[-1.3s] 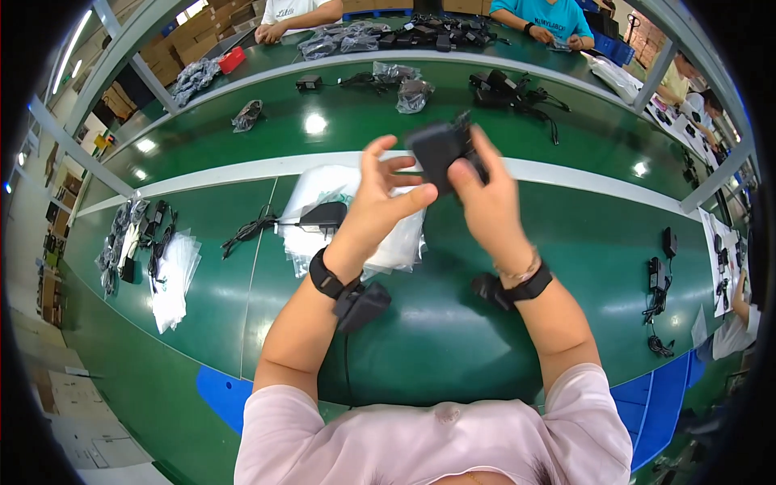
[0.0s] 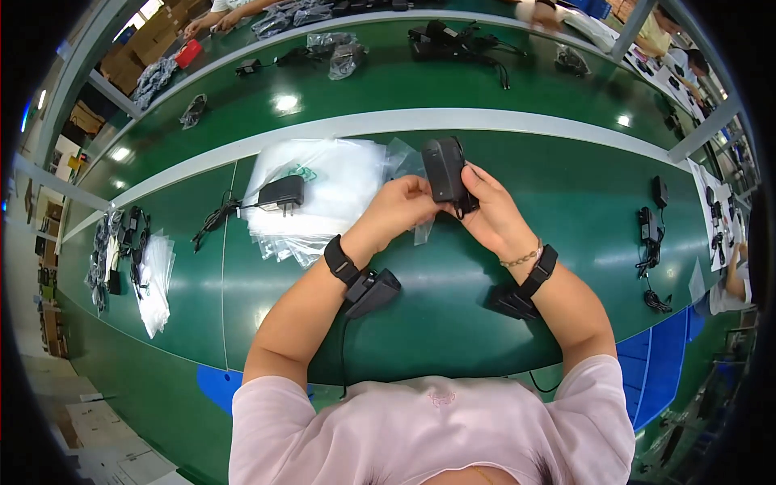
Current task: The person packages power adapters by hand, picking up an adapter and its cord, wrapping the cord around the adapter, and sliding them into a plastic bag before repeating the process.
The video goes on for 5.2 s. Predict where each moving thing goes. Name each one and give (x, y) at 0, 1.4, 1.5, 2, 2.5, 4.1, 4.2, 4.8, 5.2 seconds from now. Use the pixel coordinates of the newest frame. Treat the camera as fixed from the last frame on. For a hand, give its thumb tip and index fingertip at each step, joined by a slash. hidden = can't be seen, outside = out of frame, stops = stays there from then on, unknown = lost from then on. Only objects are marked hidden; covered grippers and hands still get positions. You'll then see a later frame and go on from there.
black power adapter with cord: (447, 173) (435, 210) (446, 203) (435, 143) (407, 121) (327, 136) (328, 136) (339, 144) (317, 140)
clear plastic bag: (410, 176) (396, 139) (399, 129) (388, 123) (384, 117) (335, 130) (336, 130) (355, 128) (329, 119)
left hand: (436, 200)/(438, 201) (427, 169)/(426, 169) (432, 174)/(433, 171) (448, 182)/(437, 159) (439, 185)/(437, 172) (352, 143)/(353, 126) (352, 143)/(354, 127) (350, 140)/(352, 128) (323, 130)/(330, 122)
right hand: (470, 166)/(448, 159) (446, 220)/(446, 177) (444, 214)/(443, 175) (451, 155)/(464, 127) (426, 130)/(412, 124) (352, 154)/(351, 106) (355, 150)/(355, 103) (395, 120)/(394, 110) (399, 128)/(403, 110)

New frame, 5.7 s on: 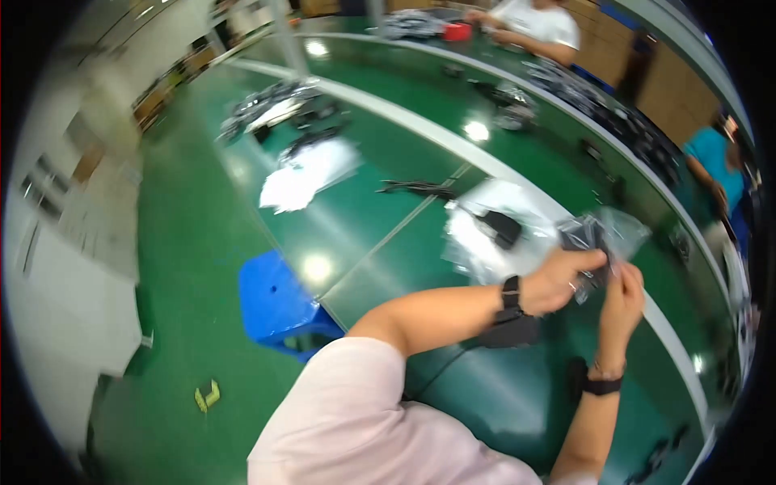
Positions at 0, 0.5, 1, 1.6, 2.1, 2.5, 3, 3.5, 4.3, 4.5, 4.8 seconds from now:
black power adapter with cord: (584, 251) (595, 215) (627, 252) (657, 280) (611, 295) (610, 308) (607, 316) (601, 331) (614, 322) (620, 315) (626, 311)
clear plastic bag: (600, 242) (608, 206) (638, 244) (665, 272) (616, 280) (619, 296) (615, 302) (614, 315) (627, 303) (637, 300) (643, 300)
left hand: (599, 256)/(603, 248) (563, 211)/(570, 212) (580, 238)/(587, 238) (578, 243)/(585, 228) (596, 286)/(596, 278) (591, 293)/(583, 286) (594, 298)/(591, 292) (600, 322)/(599, 306) (603, 295)/(596, 280) (608, 286)/(600, 271) (603, 298)/(599, 295)
right hand: (617, 268)/(614, 262) (647, 261)/(645, 255) (608, 260)/(606, 255) (648, 263)/(650, 263) (603, 290)/(607, 288) (609, 301)/(613, 301) (598, 310)/(602, 310) (607, 313)/(613, 314) (590, 308)/(581, 305) (607, 305)/(595, 305) (617, 306)/(605, 307)

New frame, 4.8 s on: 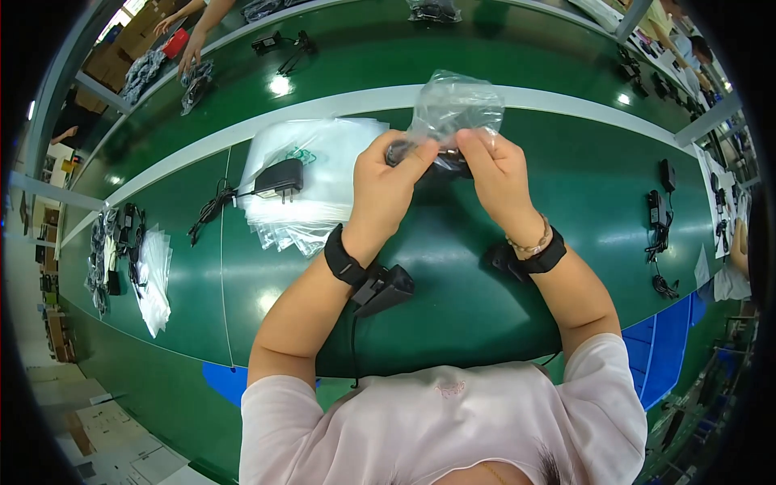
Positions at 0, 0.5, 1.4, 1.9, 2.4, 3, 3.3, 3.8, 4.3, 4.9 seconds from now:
black power adapter with cord: (434, 158) (449, 156) (424, 162) (433, 138) (456, 23) (433, 26) stops
clear plastic bag: (451, 121) (450, 128) (435, 144) (428, 130) (455, 21) (433, 26) stops
black power adapter with cord: (268, 44) (268, 44) (268, 44) (268, 44) (268, 44) (268, 44) (156, 113) (395, 70) (444, 4) outside
left hand: (431, 146)/(428, 145) (428, 162)/(431, 162) (404, 126)/(414, 126) (385, 118)/(394, 138) (476, 206)/(468, 207) (482, 215)/(491, 200) (483, 215)/(485, 209) (405, 135)/(460, 161) (271, 55)/(328, 27) (245, 9)/outside
right hand: (462, 138)/(450, 148) (462, 136)/(448, 148) (451, 161)/(438, 148) (456, 100)/(438, 99) (452, 37)/(457, 26) (265, 75)/(248, 65) (263, 23)/(266, 21) outside (556, 237)/(512, 202) (421, 156)/(411, 150)

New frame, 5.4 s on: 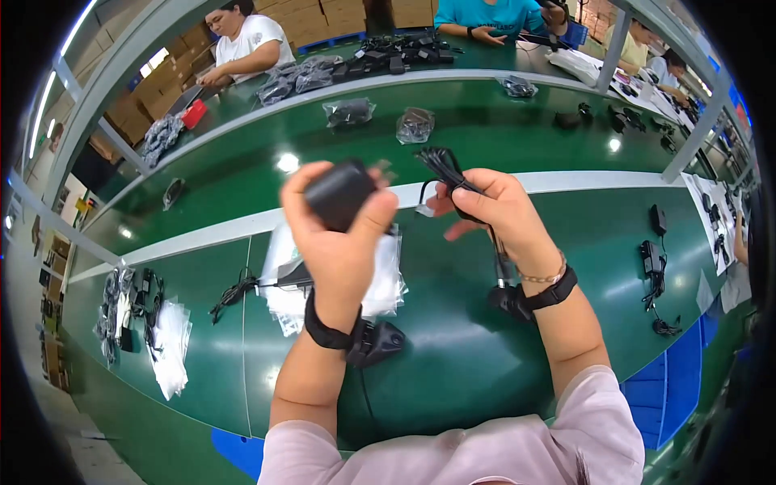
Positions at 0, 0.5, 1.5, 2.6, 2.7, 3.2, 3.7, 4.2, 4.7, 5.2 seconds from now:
black power adapter with cord: (341, 194) (394, 194) (302, 225) (413, 219) (430, 207) (525, 126) (534, 130) (525, 141) (455, 201) (458, 188)
clear plastic bag: hidden hidden hidden hidden hidden hidden hidden (370, 218) (431, 280) (452, 268)
left hand: (394, 193)/(329, 159) (433, 201)/(390, 170) (399, 216)/(350, 184) (499, 225)/(448, 183) (500, 222)/(449, 182) (405, 258)/(385, 235) (337, 239)/(322, 212) (336, 191)/(326, 198) (420, 223)/(405, 224) (429, 222)/(406, 204)
right hand: (458, 190)/(442, 187) (456, 192)/(430, 176) (446, 240)/(462, 164) (492, 246)/(473, 195) (482, 248)/(478, 193) (563, 155)/(546, 128) (597, 160)/(576, 129) (594, 163)/(562, 132) (507, 210)/(466, 196) (484, 192)/(463, 189)

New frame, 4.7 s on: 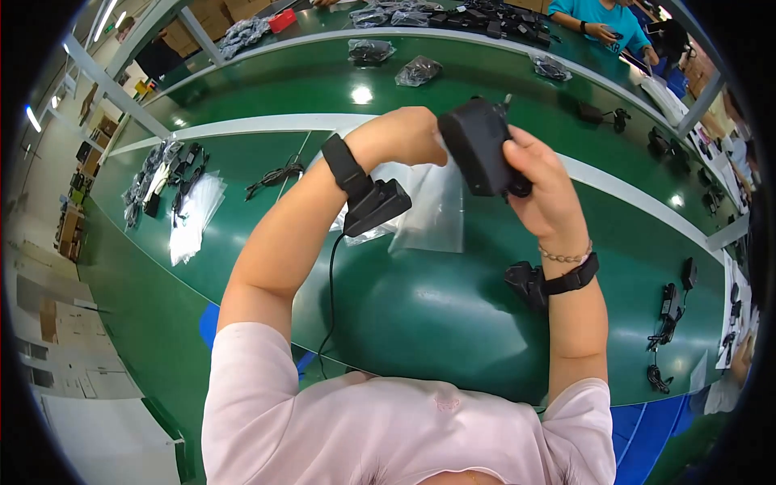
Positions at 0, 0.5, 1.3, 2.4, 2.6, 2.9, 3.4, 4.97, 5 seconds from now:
black power adapter with cord: (480, 147) (485, 142) (518, 132) (490, 238) (488, 251) (480, 265) (503, 216) (444, 113) (453, 119)
clear plastic bag: (430, 206) (453, 201) (473, 198) (470, 175) (473, 162) (461, 167) (468, 161) (418, 93) (420, 98)
left hand: (437, 149)/(423, 147) (445, 150)/(428, 127) (491, 243)/(468, 237) (483, 201)/(478, 210) (492, 216)/(488, 218) (495, 226)/(491, 219) (478, 202)/(470, 201) (476, 184)/(466, 149) (446, 161)/(420, 117)
right hand: (507, 145)/(476, 126) (502, 136)/(485, 130) (535, 128)/(520, 121) (496, 251)/(505, 215) (484, 249)/(488, 217) (482, 250)/(477, 226) (513, 208)/(503, 189) (465, 138)/(471, 99) (468, 135)/(474, 95)

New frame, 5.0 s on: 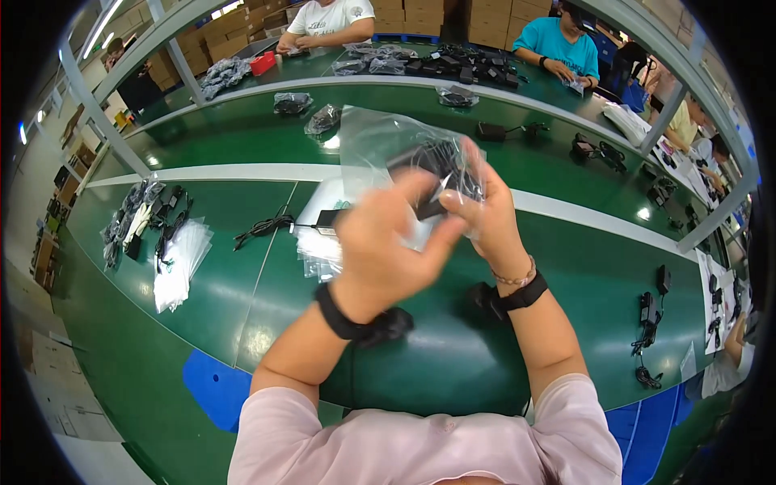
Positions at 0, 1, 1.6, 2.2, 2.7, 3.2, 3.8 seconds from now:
black power adapter with cord: (434, 176) (409, 218) (382, 200) (393, 209) (423, 231) stops
clear plastic bag: (406, 158) (417, 221) (407, 191) (420, 194) (426, 207) (430, 217) (421, 234)
left hand: (432, 214)/(411, 179) (431, 236)/(431, 209) (406, 214)/(402, 193) (410, 218)/(408, 197) (417, 213)/(417, 203) (400, 198)/(407, 198) (397, 204)/(395, 217)
right hand: (448, 190)/(451, 153) (434, 207)/(428, 212) (440, 201)/(446, 173) (453, 197)/(424, 184) (434, 209)/(431, 209) (444, 204)/(428, 203) (438, 205)/(423, 200)

